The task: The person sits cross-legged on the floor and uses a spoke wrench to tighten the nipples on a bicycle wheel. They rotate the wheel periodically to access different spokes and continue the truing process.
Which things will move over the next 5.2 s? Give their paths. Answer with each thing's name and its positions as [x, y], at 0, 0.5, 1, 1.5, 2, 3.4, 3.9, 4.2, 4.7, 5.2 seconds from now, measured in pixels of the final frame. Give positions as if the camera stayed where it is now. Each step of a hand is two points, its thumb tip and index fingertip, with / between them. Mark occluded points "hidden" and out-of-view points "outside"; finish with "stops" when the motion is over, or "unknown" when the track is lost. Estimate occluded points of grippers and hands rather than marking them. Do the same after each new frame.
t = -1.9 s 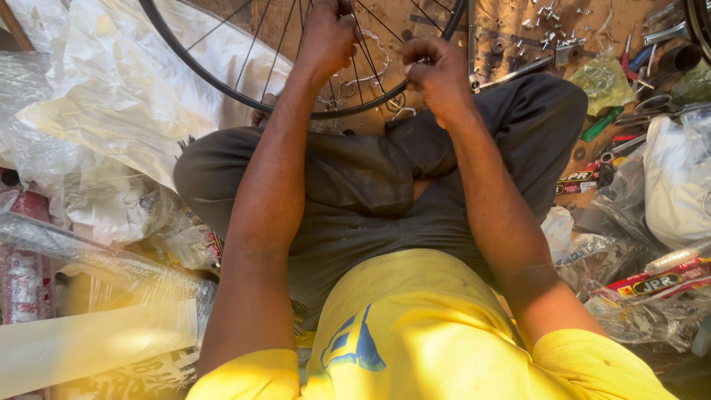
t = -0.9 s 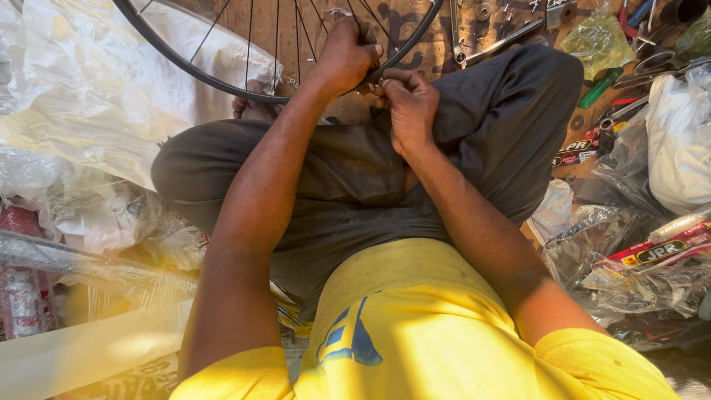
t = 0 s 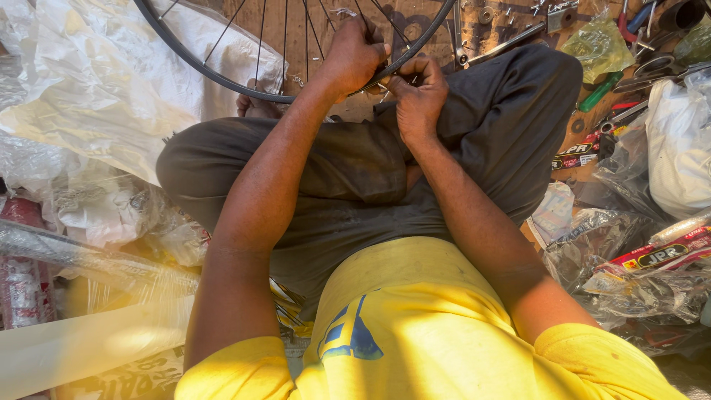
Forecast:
black spoked bicycle wheel: [293, 28] [299, 24] [292, 17] [292, 16] [284, 14] [305, 2] outside outside [260, 12] [259, 11]
left hand: [389, 45]/[377, 46] [385, 53]/[368, 37] [382, 66]/[374, 65] [381, 61]/[373, 68] [379, 60]/[366, 66] unknown
right hand: [388, 76]/[401, 73] [386, 78]/[396, 73] [390, 82]/[393, 74] [385, 82]/[390, 76] [404, 69]/[407, 63] [459, 4]/[443, 13] [439, 17]/[431, 20] [412, 17]/[397, 18] [409, 34]/[409, 23] [378, 57]/[381, 51]

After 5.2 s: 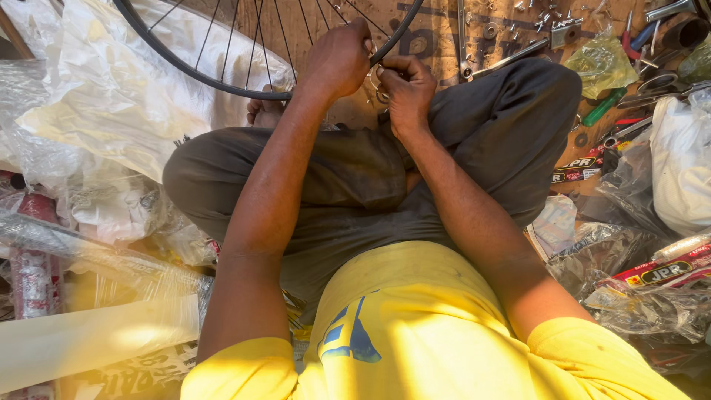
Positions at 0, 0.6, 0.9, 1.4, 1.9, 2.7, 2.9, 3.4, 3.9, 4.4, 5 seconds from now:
black spoked bicycle wheel: [269, 27] [271, 24] [271, 19] [268, 9] [266, 5] [267, 0] outside outside outside outside [274, 8]
left hand: [366, 40]/[361, 41] [374, 43]/[371, 53] [378, 39]/[374, 51] [377, 38]/[374, 51] [376, 38]/[372, 49] [373, 39]/[372, 48] [381, 35]/[364, 51] [379, 33]/[360, 50] [374, 40]/[370, 42] [372, 41]/[361, 52] [358, 63]/[342, 76]
right hand: [381, 71]/[384, 65] [381, 67]/[391, 65] [374, 70]/[382, 70] [377, 64]/[387, 65] [379, 65]/[380, 63] [378, 60]/[381, 57] [380, 59]/[380, 55] [383, 58]/[384, 56] [385, 60]/[383, 56] [382, 63]/[381, 59] [362, 95]/[358, 90]

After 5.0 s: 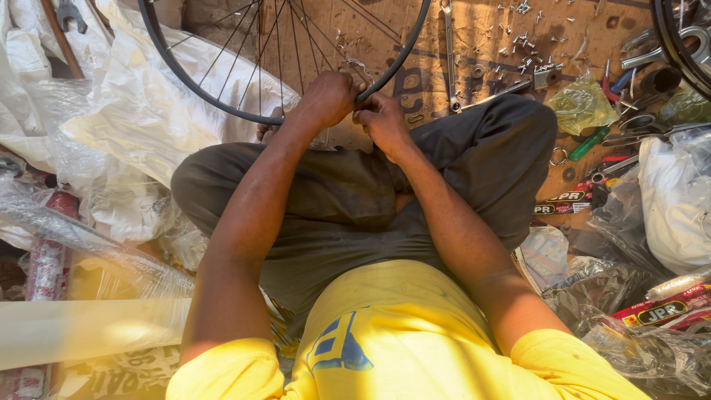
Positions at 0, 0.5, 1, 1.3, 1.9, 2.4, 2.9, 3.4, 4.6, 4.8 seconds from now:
black spoked bicycle wheel: [283, 37] [286, 34] [281, 30] [286, 29] [289, 34] [279, 34] [287, 44] [285, 47] stops
left hand: [357, 88]/[343, 99] [318, 19]/[315, 16] outside [310, 0]/outside [313, 4]/[317, 12] [328, 15]/[323, 20] [353, 106]/[346, 98] [370, 70]/[360, 69] [370, 66]/[357, 65] [368, 78]/[361, 68]
right hand: [358, 116]/[355, 111] [355, 17]/[355, 10] outside [337, 31]/[345, 30] [346, 19]/[359, 28] [356, 67]/[358, 61] [394, 95]/[393, 86] [378, 100]/[383, 97] [374, 95]/[386, 91] [374, 97]/[385, 91]

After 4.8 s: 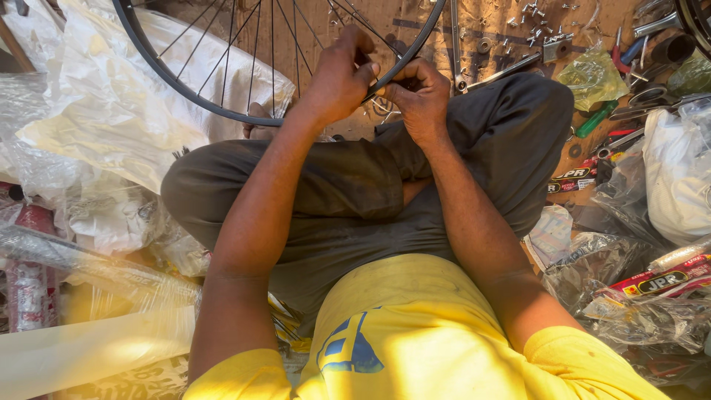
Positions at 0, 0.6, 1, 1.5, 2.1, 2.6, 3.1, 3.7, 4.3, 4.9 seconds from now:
black spoked bicycle wheel: [278, 37] [276, 25] [276, 22] [278, 14] [280, 31] [284, 51] [274, 47] [272, 51] [278, 56] [277, 53]
left hand: [372, 63]/[364, 53] [383, 63]/[370, 70] [381, 66]/[378, 62] [387, 59]/[373, 75] [369, 81]/[360, 88] [345, 114]/[332, 115] [362, 95]/[358, 91] [371, 73]/[365, 82] [377, 76]/[375, 85] [376, 75]/[374, 86]
right hand: [381, 85]/[392, 78] [382, 83]/[388, 77] [381, 83]/[387, 77] [385, 82]/[387, 75] [448, 43]/[445, 30] [414, 50]/[408, 43] [398, 48]/[398, 38] [400, 86]/[402, 80] [382, 97]/[388, 94] [384, 94]/[395, 89]

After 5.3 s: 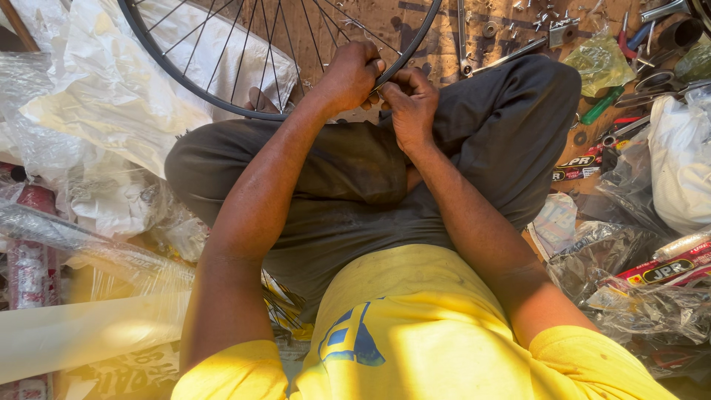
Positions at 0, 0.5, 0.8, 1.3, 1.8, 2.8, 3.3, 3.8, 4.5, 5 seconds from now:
black spoked bicycle wheel: [278, 33] [279, 33] [281, 34] [281, 24] [281, 25] [279, 12] [292, 3] [305, 0] [270, 3] outside
left hand: [382, 58]/[380, 69] [382, 63]/[380, 71] [385, 59]/[376, 70] [379, 63]/[368, 71] [381, 64]/[372, 72] [381, 63]/[370, 73] [389, 85]/[374, 85] [332, 98]/[333, 86] [340, 40]/[322, 51] outside
right hand: [385, 85]/[385, 82] [384, 80]/[388, 77] [382, 83]/[388, 75] [388, 80]/[386, 76] [386, 83]/[386, 79] [397, 37]/[405, 29] unknown

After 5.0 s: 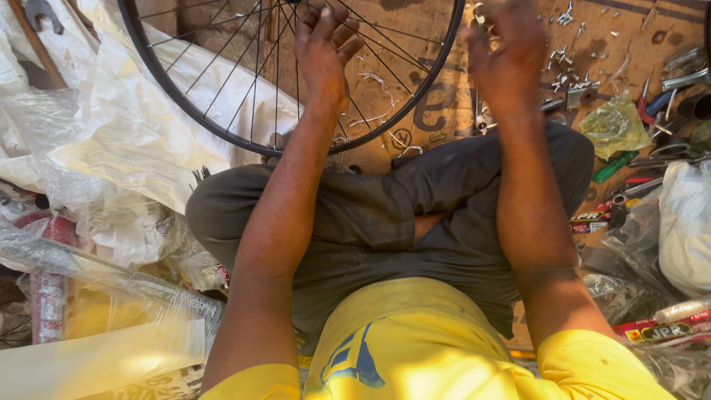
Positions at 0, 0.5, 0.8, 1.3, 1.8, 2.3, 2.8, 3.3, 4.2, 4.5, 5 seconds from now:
black spoked bicycle wheel: [291, 47] [261, 42] [270, 44] [287, 60] [273, 77] [271, 82] [271, 84] [271, 91] [269, 87] [269, 78] [264, 67]
handful of small silver spoke nipples: [561, 58] hidden hidden hidden [525, 43] [588, 29] hidden hidden hidden hidden hidden
left hand: [328, 20]/[328, 14] [320, 2]/[327, 1] [363, 48]/[355, 46] [352, 120]/[345, 120] [366, 92]/[354, 86] [365, 93]/[355, 81] [363, 82]/[355, 80] [366, 83]/[355, 80] [363, 94]/[351, 81] [363, 106]/[362, 98] [368, 93]/[358, 101]

